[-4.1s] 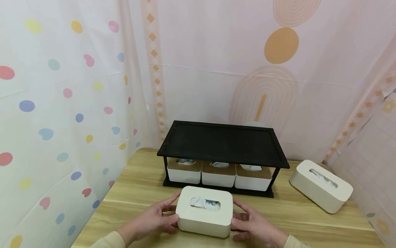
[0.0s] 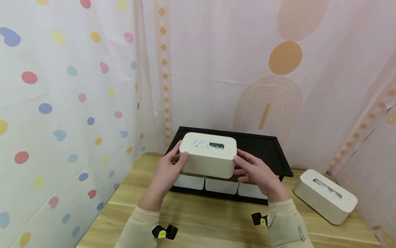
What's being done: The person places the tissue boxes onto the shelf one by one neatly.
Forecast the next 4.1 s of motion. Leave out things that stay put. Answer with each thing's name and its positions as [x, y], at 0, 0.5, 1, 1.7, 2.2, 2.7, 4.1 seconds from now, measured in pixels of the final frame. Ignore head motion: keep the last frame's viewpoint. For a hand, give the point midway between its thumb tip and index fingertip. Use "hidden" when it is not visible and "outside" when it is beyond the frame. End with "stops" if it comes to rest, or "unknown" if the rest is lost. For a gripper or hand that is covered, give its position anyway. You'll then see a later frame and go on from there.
cream plastic tissue box: [208, 154] [208, 152] [208, 151] [206, 149] [203, 148] [201, 147] [198, 143]
right hand: [226, 153] [225, 149] [223, 153] [217, 155] [212, 157] [210, 156] [207, 152]

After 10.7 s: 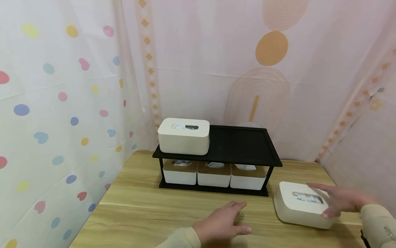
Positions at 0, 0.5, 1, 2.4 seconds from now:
cream plastic tissue box: [305, 205] [265, 205] [231, 208] [221, 208]
left hand: [240, 214] [232, 209] [201, 203] [192, 196]
right hand: [302, 196] [269, 196] [244, 203] [234, 204]

